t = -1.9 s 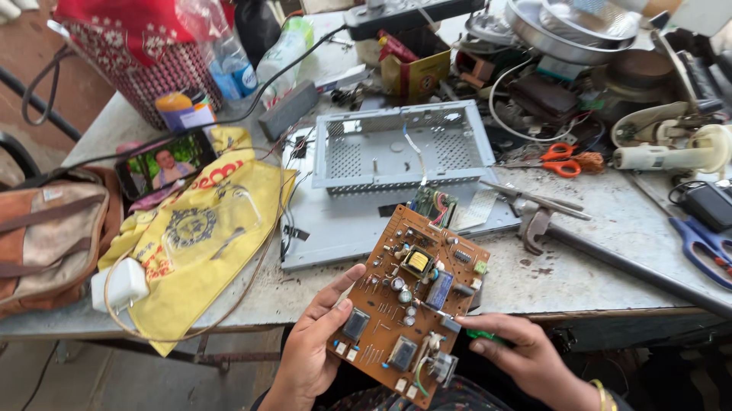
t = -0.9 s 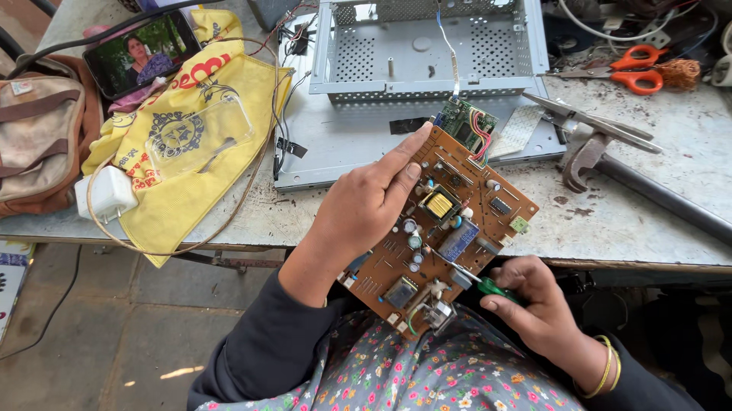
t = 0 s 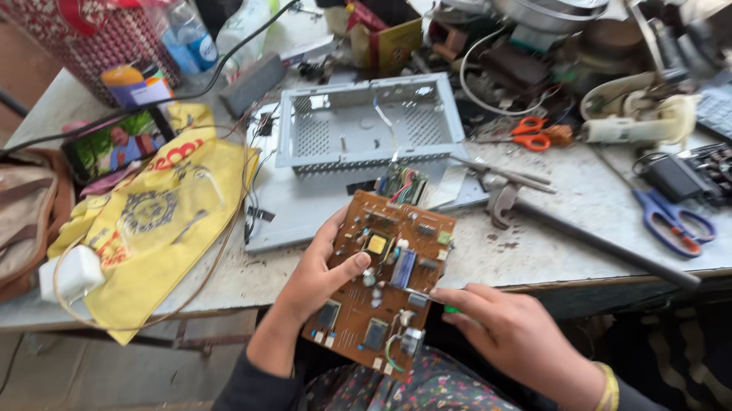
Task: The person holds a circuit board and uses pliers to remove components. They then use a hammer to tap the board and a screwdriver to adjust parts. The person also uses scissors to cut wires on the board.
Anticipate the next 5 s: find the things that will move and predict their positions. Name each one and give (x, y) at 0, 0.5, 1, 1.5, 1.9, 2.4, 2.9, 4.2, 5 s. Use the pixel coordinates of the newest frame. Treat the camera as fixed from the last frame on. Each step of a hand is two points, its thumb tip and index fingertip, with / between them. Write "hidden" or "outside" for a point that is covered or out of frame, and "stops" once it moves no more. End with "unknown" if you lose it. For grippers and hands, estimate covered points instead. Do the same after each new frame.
brown circuit board: (381, 283) (379, 285) (366, 269) (382, 254) (388, 254) (380, 253) (383, 253) (387, 252) (383, 256)
green-handled screwdriver: (446, 306) (446, 309) (497, 241) (513, 247) (513, 247) (488, 226) (561, 183) (604, 202) (604, 202)
steel long-nose pliers: (503, 174) (503, 174) (503, 174) (503, 174) (503, 174) (503, 174) (503, 174) (497, 290) (432, 329)
left hand: (364, 256)/(355, 208) (352, 246)/(364, 224) (332, 232)/(346, 220) (341, 221)/(353, 207) (351, 232)/(352, 211) (345, 232)/(345, 212) (346, 233)/(347, 213) (357, 253)/(346, 213) (355, 271)/(344, 226)
right hand: (452, 322)/(437, 293) (455, 324)/(437, 295) (498, 251)/(495, 224) (543, 225)/(547, 203) (513, 226)/(514, 205) (494, 244)/(488, 218) (570, 188)/(561, 179) (527, 305)/(495, 287) (467, 341)/(420, 353)

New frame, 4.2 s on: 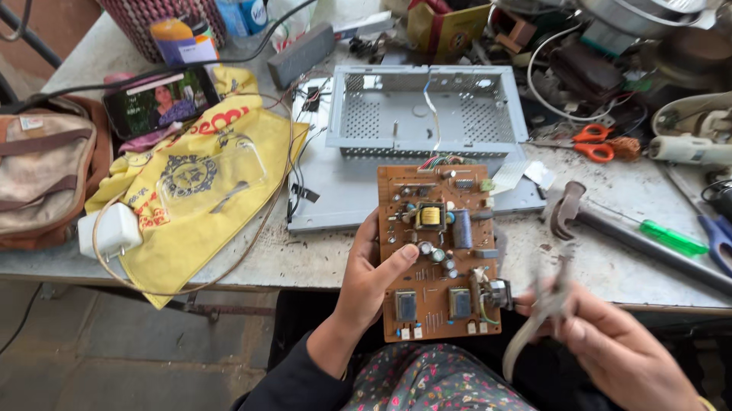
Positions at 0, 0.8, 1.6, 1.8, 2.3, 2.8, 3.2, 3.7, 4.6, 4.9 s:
brown circuit board: (439, 251) (437, 255) (442, 245) (441, 246) (443, 244) (445, 254) (455, 257) (451, 255) (462, 259) (459, 245)
steel long-nose pliers: (547, 306) (488, 340) (490, 327) (488, 326) (478, 321) (472, 326) (477, 326) (478, 322) (520, 313) (542, 287)
left hand: (409, 249)/(398, 205) (407, 268)/(398, 218) (416, 264)/(404, 213) (414, 264)/(404, 215) (416, 262)/(402, 214) (439, 274)/(433, 254) (445, 280)/(446, 263) (437, 272)/(439, 267) (453, 280)/(454, 277) (448, 265)/(449, 249)
right hand: (579, 326)/(541, 302) (526, 357)/(469, 361) (519, 337)/(502, 355) (513, 337)/(521, 370) (503, 342)/(477, 345) (486, 347)/(468, 346) (467, 358)/(468, 360) (472, 348)/(456, 343) (528, 353)/(545, 346) (567, 317)/(602, 303)

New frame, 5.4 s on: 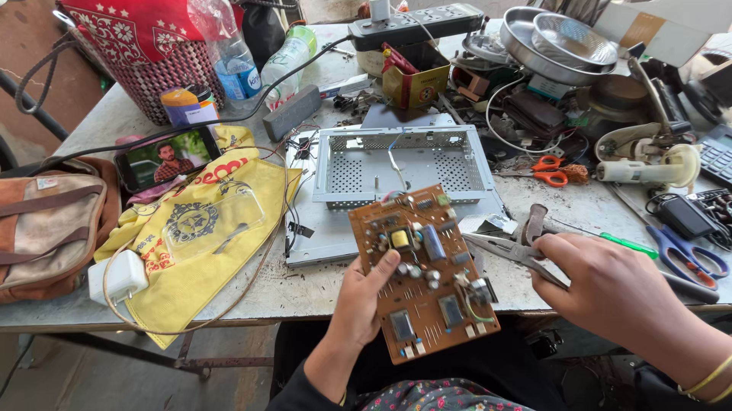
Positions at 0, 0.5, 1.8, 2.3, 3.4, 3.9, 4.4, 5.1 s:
brown circuit board: (422, 272) (416, 251) (334, 262) (326, 269) (392, 233) (413, 228) (422, 229) (431, 232)
steel long-nose pliers: (520, 253) (513, 250) (528, 279) (525, 277) (504, 297) (502, 308) (489, 292) (488, 284)
left hand: (392, 254)/(403, 248) (379, 233)/(389, 223) (256, 278)/(314, 263) (261, 291)/(307, 278) (364, 272)/(375, 268) (389, 257)/(393, 250) (393, 262)/(397, 252) (405, 271)/(406, 253)
right hand: (529, 275)/(539, 246) (521, 266)/(507, 270) (524, 299)/(507, 281) (526, 297)/(505, 281) (502, 323)/(487, 300) (509, 337)/(476, 307) (500, 319)/(463, 289) (533, 314)/(476, 310)

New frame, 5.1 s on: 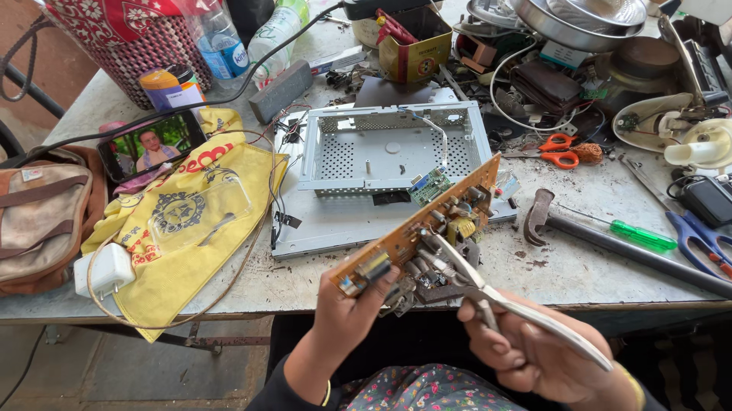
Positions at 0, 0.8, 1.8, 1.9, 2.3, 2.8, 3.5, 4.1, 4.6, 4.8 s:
brown circuit board: (423, 234) (425, 249) (420, 248) (425, 254) (426, 249) (423, 254) (411, 247) (422, 252) (479, 240) (478, 235)
steel long-nose pliers: (483, 291) (478, 303) (468, 318) (470, 318) (469, 317) (464, 317) (455, 317) (468, 310) (517, 318) (519, 316)
left hand: (394, 275)/(396, 256) (396, 297)/(395, 268) (392, 294)/(387, 264) (395, 299)/(390, 268) (393, 298)/(391, 270) (393, 300)/(389, 273) (388, 294)/(379, 260) (383, 307)/(398, 267) (462, 317)/(472, 241) (461, 314)/(472, 243)
right hand: (530, 328)/(470, 318) (548, 296)/(453, 328) (563, 307)/(453, 342) (554, 300)/(450, 335) (505, 342)/(445, 337) (511, 331)/(439, 339) (528, 320)/(426, 340) (526, 342)/(437, 330) (520, 367)/(470, 326) (514, 353)/(487, 336)

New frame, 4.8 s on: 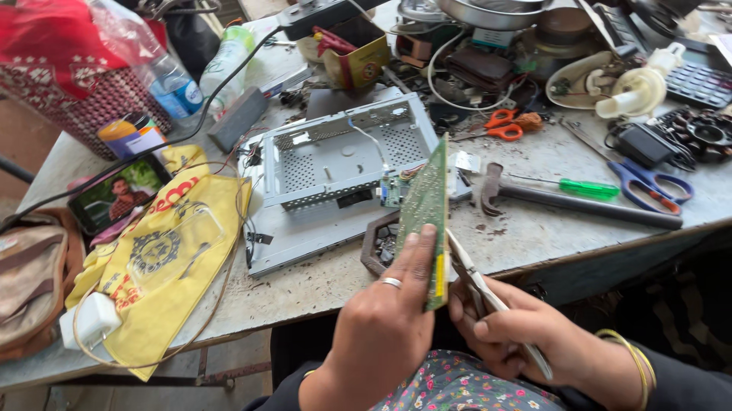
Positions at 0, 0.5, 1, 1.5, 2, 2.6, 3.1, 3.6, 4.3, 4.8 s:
brown circuit board: (427, 223) (433, 222) (378, 244) (427, 271) (421, 263) (403, 258) (406, 269) stops
steel long-nose pliers: (484, 291) (476, 259) (453, 297) (472, 319) (503, 317) (459, 313) (454, 308) (450, 308) (451, 294) (455, 293)
left hand: (427, 300)/(420, 231) (413, 300)/(415, 225) (378, 300)/(339, 253) (380, 300)/(394, 271) (400, 301)/(394, 271) (418, 323)/(387, 274) (430, 313)/(455, 306) (418, 306)/(456, 305) (410, 295)/(447, 304) (416, 299)/(449, 304)
right hand: (484, 327)/(460, 316) (487, 299)/(498, 277) (467, 338)/(451, 300) (490, 360)/(471, 317) (515, 373)/(500, 320) (475, 349)/(467, 306) (459, 364)/(481, 299) (467, 352)/(469, 295) (487, 303)/(469, 279) (478, 314)/(476, 300)

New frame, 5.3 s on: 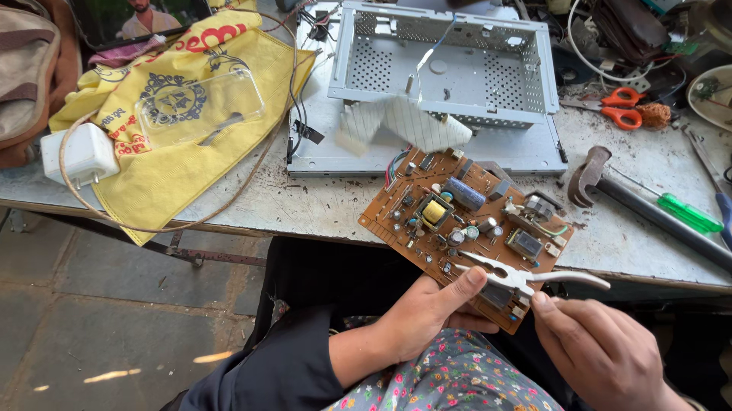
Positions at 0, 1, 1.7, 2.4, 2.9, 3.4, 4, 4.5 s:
brown circuit board: (467, 229) (458, 228) (456, 228) (454, 228) (451, 229) stops
steel long-nose pliers: (517, 279) (498, 277) (504, 270) (505, 271) (494, 269) (493, 268) (493, 268) (509, 280)
left hand: (472, 268)/(501, 285) (457, 250)/(484, 273) (459, 254)/(483, 266) (467, 266)/(486, 274) (462, 261)/(485, 275) (457, 259)/(481, 272) (477, 293)/(492, 287) (479, 307)/(492, 286)
right hand: (533, 315)/(537, 299) (529, 320)/(520, 294) (530, 306)/(539, 292) (530, 300)/(543, 300) (521, 301)/(531, 292) (530, 303)/(535, 270) (527, 316)/(530, 249) (536, 315)/(529, 274)

